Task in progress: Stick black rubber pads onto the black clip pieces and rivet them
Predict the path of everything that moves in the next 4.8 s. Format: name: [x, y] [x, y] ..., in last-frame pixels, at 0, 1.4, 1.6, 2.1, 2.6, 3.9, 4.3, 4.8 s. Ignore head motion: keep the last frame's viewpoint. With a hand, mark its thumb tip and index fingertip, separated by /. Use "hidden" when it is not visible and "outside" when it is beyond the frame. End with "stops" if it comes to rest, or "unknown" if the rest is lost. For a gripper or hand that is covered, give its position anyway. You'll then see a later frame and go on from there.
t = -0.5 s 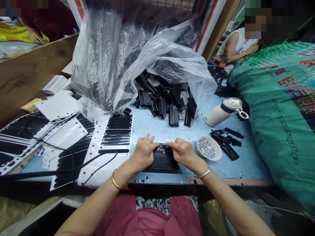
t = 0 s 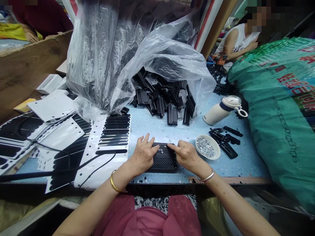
left hand: [150, 151]/[159, 147] [145, 150]/[157, 144] [139, 150]/[151, 143] [139, 152]/[150, 145] [146, 156]/[157, 149] [142, 156]/[152, 150] [138, 156]/[148, 150] [137, 158]/[147, 150]
right hand: [179, 149]/[168, 145] [182, 153]/[172, 146] [182, 153]/[172, 147] [183, 152]/[172, 146] [177, 152]/[165, 146] [182, 157]/[170, 151] [185, 158]/[173, 151] [183, 161]/[172, 152]

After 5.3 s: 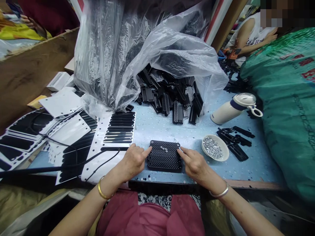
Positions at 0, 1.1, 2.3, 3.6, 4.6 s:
left hand: [141, 155]/[152, 148] [146, 153]/[154, 148] [150, 162]/[162, 154] stops
right hand: [189, 161]/[177, 151] [185, 155]/[176, 149] [184, 165]/[171, 155] [194, 165]/[177, 157] [193, 168]/[177, 156]

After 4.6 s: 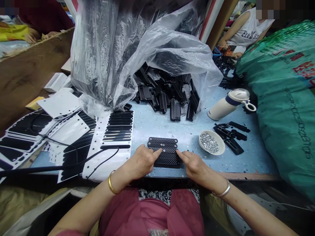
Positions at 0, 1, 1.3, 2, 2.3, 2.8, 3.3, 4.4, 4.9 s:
left hand: [150, 157]/[161, 150] [141, 158]/[151, 150] [141, 156]/[151, 150] [154, 160]/[163, 156] [166, 165]/[173, 157] [167, 163]/[171, 161] [171, 162]/[176, 154] [168, 160]/[176, 154] [165, 158]/[173, 151]
right hand: [190, 162]/[174, 151] [188, 159]/[174, 152] [187, 161]/[175, 153] [188, 162]/[176, 152] [187, 163]/[175, 152] [184, 158]/[174, 152] [184, 158]/[174, 152] [185, 156]/[183, 156] [188, 157]/[182, 157]

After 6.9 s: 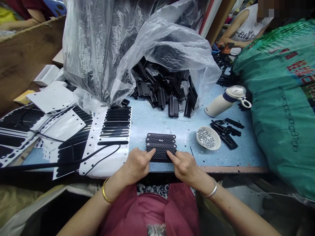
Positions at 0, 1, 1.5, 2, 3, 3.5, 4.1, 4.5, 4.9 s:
left hand: [144, 158]/[155, 150] [138, 158]/[149, 151] [140, 157]/[150, 151] [141, 157]/[150, 151] [157, 141]/[158, 144] [150, 157]/[151, 161] [147, 160]/[153, 156] stops
right hand: [179, 162]/[167, 152] [181, 158]/[172, 152] [181, 156]/[172, 153] [181, 156]/[173, 151] [164, 141]/[161, 144] [171, 157]/[167, 158] [178, 166]/[167, 158] [184, 167]/[174, 157] [183, 167]/[172, 157]

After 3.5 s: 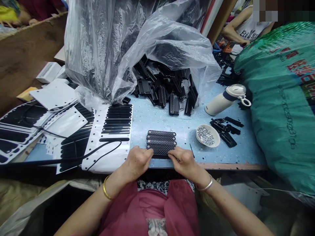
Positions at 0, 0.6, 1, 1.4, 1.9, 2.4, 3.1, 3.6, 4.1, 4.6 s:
white backing sheet with black pads: [109, 136] [109, 136] [109, 136] [109, 136] [109, 136] [109, 136] [109, 136] [109, 136] [103, 146] [108, 165]
left hand: [151, 153]/[151, 157] [147, 156]/[153, 153] [145, 157]/[154, 152] [145, 157]/[153, 153] [140, 160]/[151, 152] [139, 160]/[150, 150] [140, 158]/[150, 153] [144, 157]/[149, 149] [86, 162]/[87, 151] [100, 183]/[105, 183]
right hand: [171, 153]/[166, 155] [178, 162]/[166, 154] [184, 163]/[174, 154] [182, 164]/[172, 154] [182, 164]/[172, 153] [181, 163]/[173, 154] [181, 162]/[173, 154] [181, 156]/[176, 151] [124, 184]/[115, 176] [120, 201]/[113, 199]

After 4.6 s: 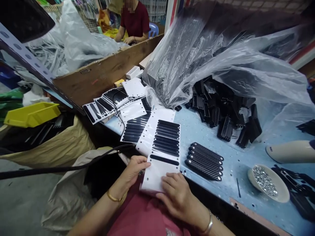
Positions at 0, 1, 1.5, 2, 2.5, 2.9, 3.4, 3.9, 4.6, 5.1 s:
white backing sheet with black pads: [161, 152] [162, 152] [162, 149] [159, 138] [160, 136] stops
black rubber pad: [164, 160] [163, 158] [177, 150] [218, 174] [208, 181] [208, 176] [211, 172] [201, 170] [198, 167] [197, 166]
black perforated clip piece: [202, 171] [202, 171] [202, 171] [202, 171] [202, 171] [202, 171] [201, 171] [196, 176] [194, 173] [194, 172]
left hand: [152, 163]/[152, 165] [162, 162]/[162, 160] [158, 160]/[158, 156] [153, 154]/[150, 149] [205, 174]/[199, 177] [198, 170]/[194, 169] [189, 163]/[193, 160] [190, 165]/[193, 163] stops
right hand: [164, 187]/[159, 182] [164, 159]/[160, 160] [180, 147]/[177, 147] [225, 181]/[221, 173] [214, 188]/[212, 178] [223, 187]/[219, 180] [229, 184]/[224, 179] [214, 179]/[210, 174] [209, 175]/[204, 171] [208, 174]/[203, 171]

